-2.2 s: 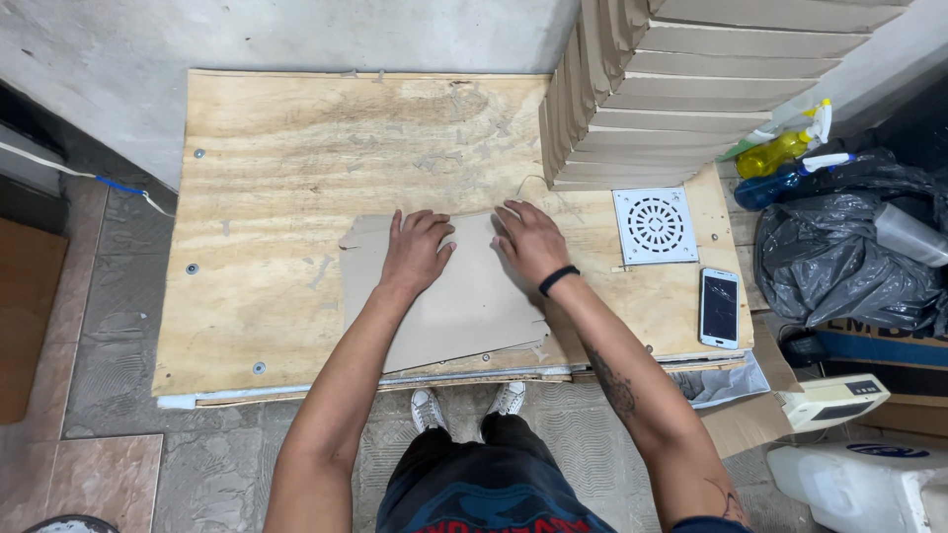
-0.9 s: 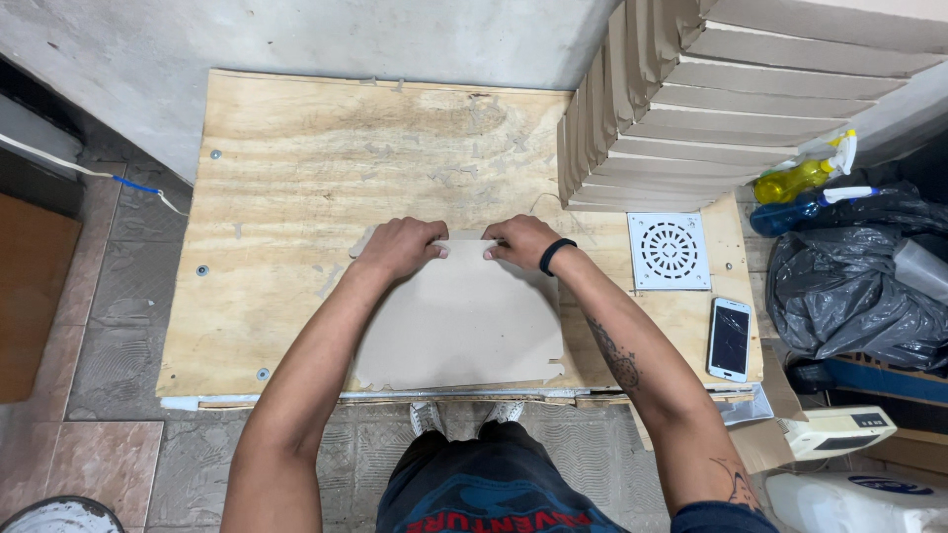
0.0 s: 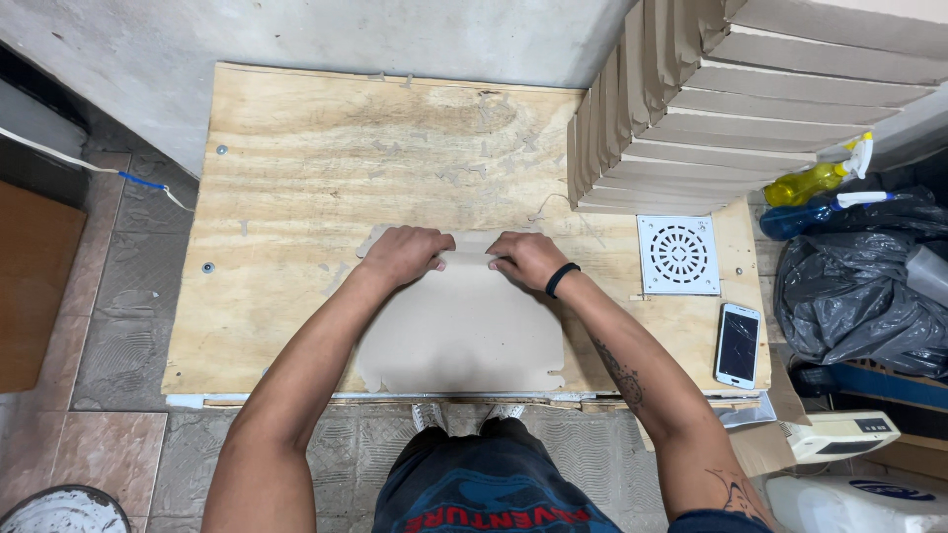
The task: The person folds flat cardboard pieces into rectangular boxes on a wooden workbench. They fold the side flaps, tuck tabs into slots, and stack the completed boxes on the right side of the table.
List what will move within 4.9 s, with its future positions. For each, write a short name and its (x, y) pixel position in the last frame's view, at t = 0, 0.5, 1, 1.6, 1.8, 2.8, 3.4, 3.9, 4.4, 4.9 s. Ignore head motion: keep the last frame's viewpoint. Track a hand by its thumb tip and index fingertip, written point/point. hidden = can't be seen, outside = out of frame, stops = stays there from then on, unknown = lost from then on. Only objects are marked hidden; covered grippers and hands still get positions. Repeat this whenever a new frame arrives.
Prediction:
left hand: (439, 264)/(448, 253) (443, 267)/(440, 263) (431, 282)/(445, 275) (424, 292)/(444, 279) (429, 286)/(442, 279) (427, 288)/(445, 269) (426, 295)/(438, 269) (460, 284)/(468, 266) (451, 280)/(467, 268) (458, 276)/(469, 267)
right hand: (491, 264)/(488, 259) (503, 269)/(498, 267) (504, 284)/(494, 273) (491, 286)/(479, 267) (481, 283)/(476, 273) (484, 303)/(493, 271) (474, 297)/(502, 259) (494, 279)/(501, 265) (492, 288)/(480, 262) (476, 287)/(476, 266)

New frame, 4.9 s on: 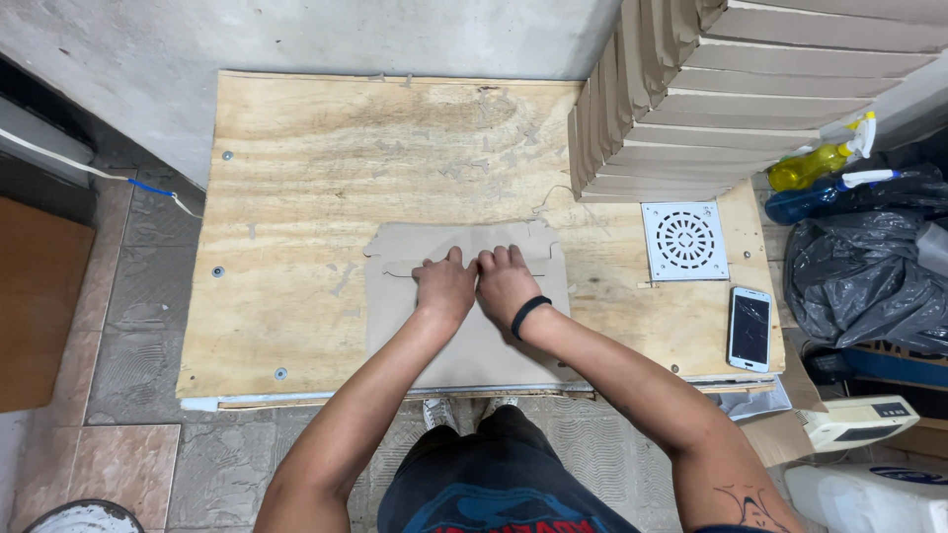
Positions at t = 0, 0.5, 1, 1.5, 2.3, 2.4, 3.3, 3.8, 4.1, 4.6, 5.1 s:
left hand: (464, 275)/(473, 266) (458, 275)/(471, 265) (463, 273)/(470, 266) (480, 261)/(460, 249) (386, 261)/(359, 232) (370, 237)/(362, 227) (476, 300)/(450, 255) (475, 297)/(451, 255) (474, 299)/(450, 256) (480, 264)/(455, 249) (440, 267)/(409, 240)
right hand: (481, 285)/(481, 264) (528, 279)/(524, 266) (522, 261)/(529, 260) (503, 266)/(514, 265) (504, 265)/(512, 263) (503, 264)/(511, 263) (475, 257)/(485, 266) (538, 258)/(551, 267) (576, 246)/(579, 252) (510, 261)/(524, 273) (509, 261)/(523, 273)

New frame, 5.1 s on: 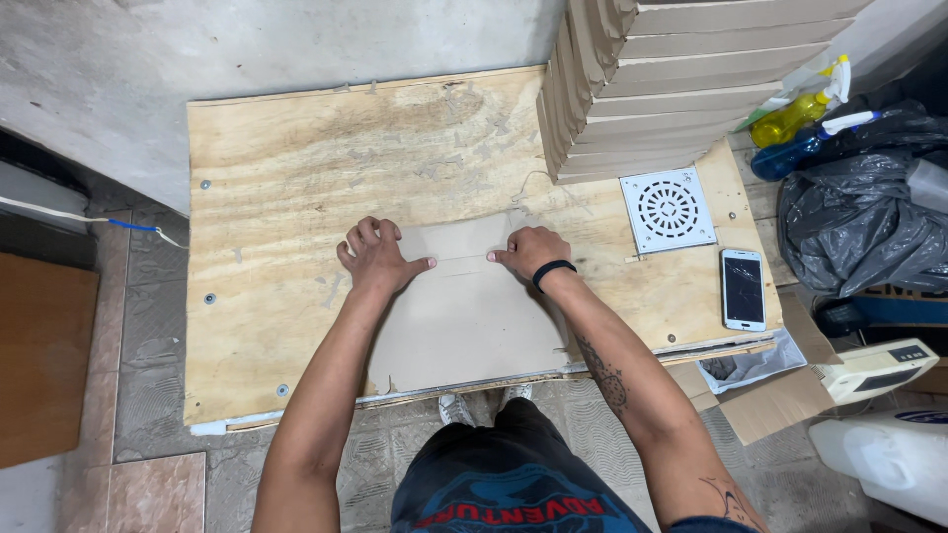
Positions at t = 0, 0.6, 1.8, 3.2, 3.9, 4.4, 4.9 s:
flat die-cut cardboard box blank: (464, 320) (458, 319) (466, 312) (477, 341) stops
left hand: (429, 266)/(396, 243) (360, 262)/(337, 234) (411, 239)/(415, 228) (429, 269)/(450, 263) (444, 288)/(458, 263) (450, 283)/(459, 256) (444, 278)/(459, 256)
right hand: (497, 251)/(513, 262) (497, 253)/(511, 261) (516, 270)/(513, 257) (494, 254)/(487, 255) (490, 277)/(474, 257) (489, 281)/(473, 257) (493, 268)/(472, 255)

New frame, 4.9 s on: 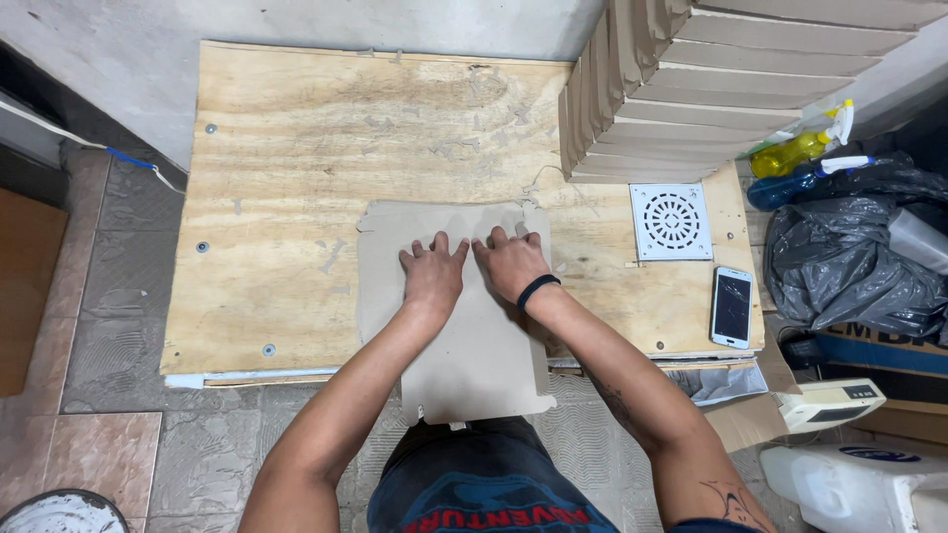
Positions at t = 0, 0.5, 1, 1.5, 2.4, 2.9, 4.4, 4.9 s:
left hand: (446, 263)/(463, 244) (438, 253)/(442, 251) (449, 256)/(438, 246) (447, 255)/(436, 246) (450, 253)/(446, 247) (462, 244)/(444, 235) (451, 257)/(445, 258) (451, 256)/(447, 258)
right hand: (496, 260)/(476, 245) (483, 260)/(481, 252) (462, 243)/(480, 238) (473, 242)/(488, 236) (515, 233)/(523, 236) (485, 248)/(494, 249) (458, 246)/(472, 248) (503, 241)/(513, 238)

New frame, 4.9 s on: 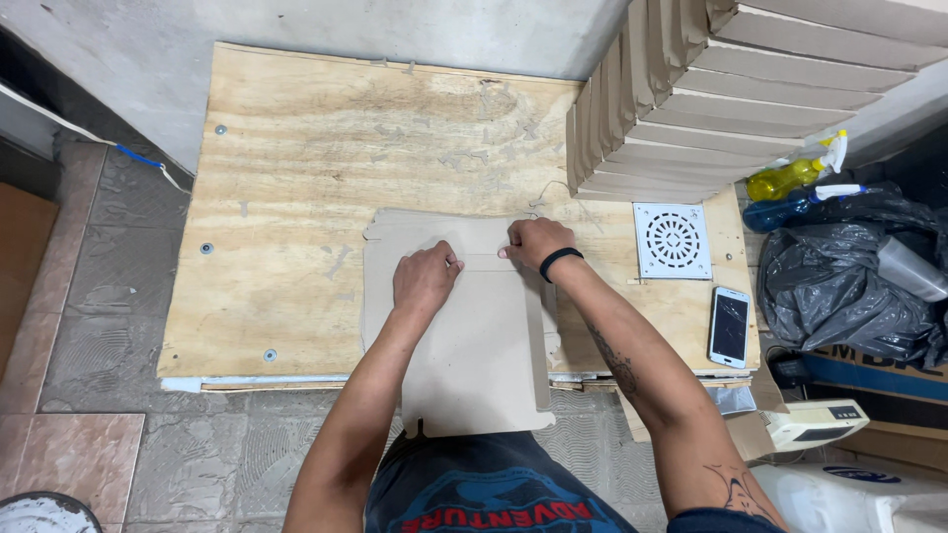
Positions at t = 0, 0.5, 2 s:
left hand: (455, 264)/(450, 266) (456, 264)/(451, 266) (399, 247)/(385, 256)
right hand: (507, 252)/(516, 249) (541, 247)/(544, 243) (481, 256)/(482, 257)

